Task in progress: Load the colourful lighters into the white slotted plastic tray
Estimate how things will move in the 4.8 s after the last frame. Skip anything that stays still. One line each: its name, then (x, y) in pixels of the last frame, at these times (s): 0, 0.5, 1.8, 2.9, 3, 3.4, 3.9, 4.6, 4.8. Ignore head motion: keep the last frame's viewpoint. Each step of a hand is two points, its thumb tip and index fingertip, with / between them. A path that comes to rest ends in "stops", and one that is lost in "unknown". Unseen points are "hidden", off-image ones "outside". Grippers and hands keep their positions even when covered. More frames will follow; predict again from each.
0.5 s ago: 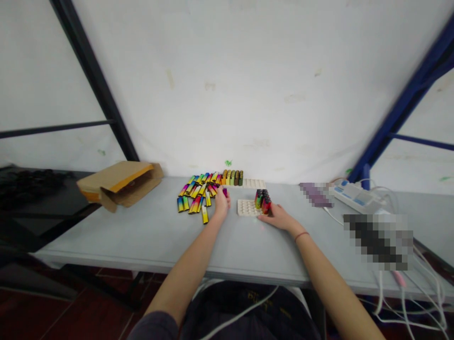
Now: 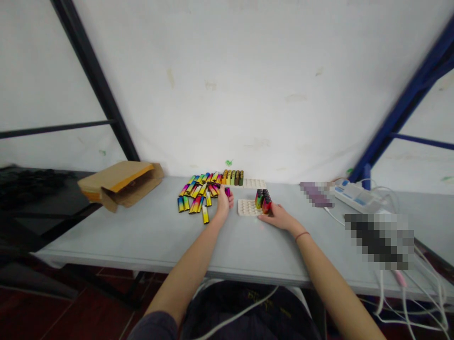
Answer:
purple and gold lighter: (228, 194) (245, 192) (260, 203) stops
yellow and gold lighter: (206, 215) (206, 215) hidden (239, 184) (235, 189) (229, 194) (229, 194) (228, 194) (240, 192)
left hand: (224, 185)/(230, 193) (247, 192)/(249, 191) (220, 211)/(219, 208) (240, 180)/(242, 186) (232, 179)/(238, 191) (224, 182)/(229, 197) (224, 187)/(229, 197) (225, 186)/(231, 195) (240, 189)/(242, 192)

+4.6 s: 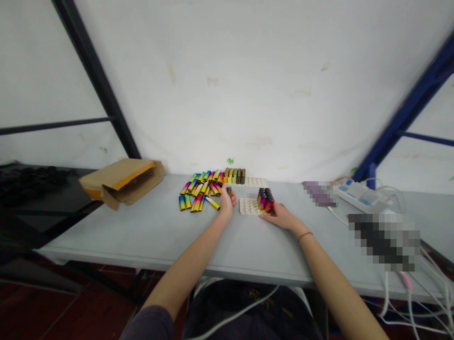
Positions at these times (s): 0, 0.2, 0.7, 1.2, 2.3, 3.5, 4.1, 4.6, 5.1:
yellow and gold lighter: (230, 193) (241, 191) (258, 201) (260, 201) (262, 205) stops
silver and gold lighter: (213, 202) (213, 202) (213, 202) (213, 202) (231, 200) (232, 195) (232, 195) (248, 183) (253, 193)
left hand: (226, 185)/(233, 193) (242, 187)/(243, 190) (262, 202)/(264, 198) (258, 201)/(260, 195) (232, 201)/(230, 201) (229, 191)/(233, 196) (228, 189)/(233, 196) (250, 183)/(251, 180) (255, 191)/(256, 187)

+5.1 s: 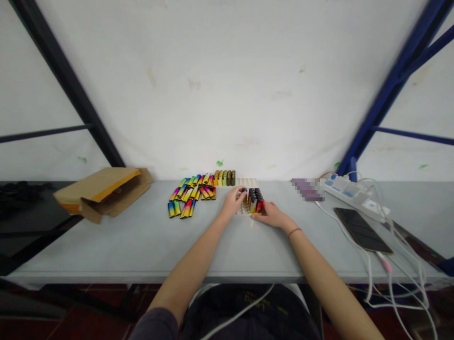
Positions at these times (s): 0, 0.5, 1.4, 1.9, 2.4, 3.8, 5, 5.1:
red and gold lighter: (184, 211) (184, 211) hidden hidden (212, 186) (222, 191) (216, 192) (215, 191)
blue and gold lighter: (192, 209) (192, 209) (200, 204) (204, 202) hidden (204, 208) stops
left hand: (245, 192)/(246, 188) (215, 186)/(215, 182) (199, 197)/(197, 194) (204, 207)/(204, 200) (215, 181)/(217, 184) (226, 189)/(226, 187) (219, 188)/(221, 190) (218, 188)/(221, 190)

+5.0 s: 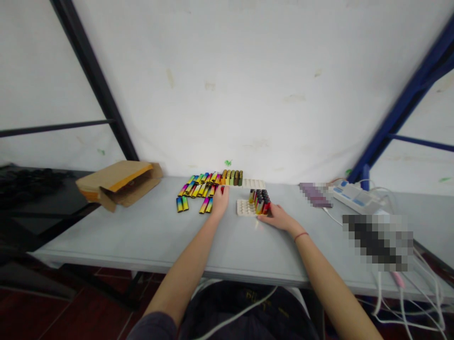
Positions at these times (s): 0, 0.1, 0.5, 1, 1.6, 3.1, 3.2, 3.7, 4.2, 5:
red and gold lighter: (223, 190) (222, 189) (224, 189) (234, 189) (248, 195) (252, 198) stops
blue and gold lighter: (210, 205) (210, 205) (210, 205) (210, 205) (210, 205) (222, 208) (223, 209) (226, 198) (230, 194) (230, 194)
left hand: (226, 186)/(228, 189) (225, 187)/(228, 189) (231, 186)/(227, 187) (238, 189)/(236, 186) (249, 198)/(250, 192) (226, 206)/(220, 208) (227, 207)/(223, 208) (228, 201)/(227, 200) (232, 187)/(233, 192) (226, 186)/(230, 195)

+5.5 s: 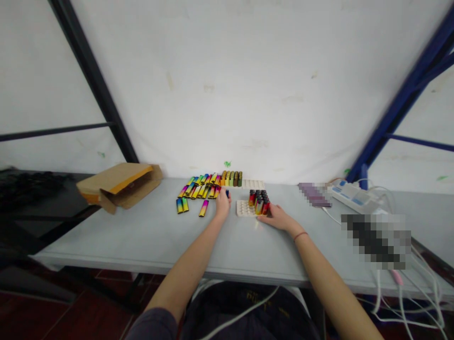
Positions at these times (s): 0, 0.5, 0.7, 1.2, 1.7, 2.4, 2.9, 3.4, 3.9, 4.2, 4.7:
blue and gold lighter: (229, 195) (229, 195) (234, 191) (251, 198) (252, 199) (252, 203) stops
magenta and gold lighter: (204, 209) (204, 209) (204, 209) (204, 209) (204, 209) (207, 207) (231, 192) (226, 192) (223, 191) (222, 192) (227, 191)

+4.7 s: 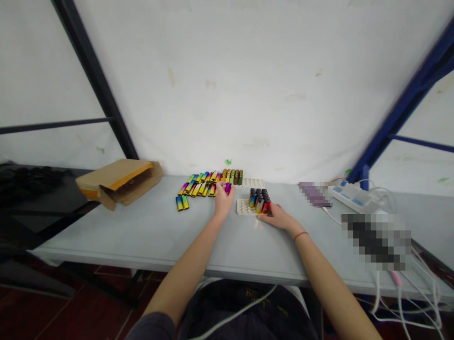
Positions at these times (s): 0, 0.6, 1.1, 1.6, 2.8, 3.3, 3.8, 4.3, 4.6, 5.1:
magenta and gold lighter: (228, 190) (239, 190) (249, 199) (250, 201) (248, 205) (251, 204) stops
green and gold lighter: (185, 202) (185, 202) (185, 202) (185, 202) (185, 202) (185, 202) (185, 202) (201, 200) (210, 199) hidden
left hand: (233, 186)/(227, 183) (239, 187)/(244, 190) (255, 202)/(249, 197) (257, 205)/(252, 199) (244, 200)/(244, 200) (253, 200)/(253, 199) (209, 182)/(209, 178) (201, 199)/(195, 195) (212, 203)/(209, 200) (217, 188)/(218, 194)

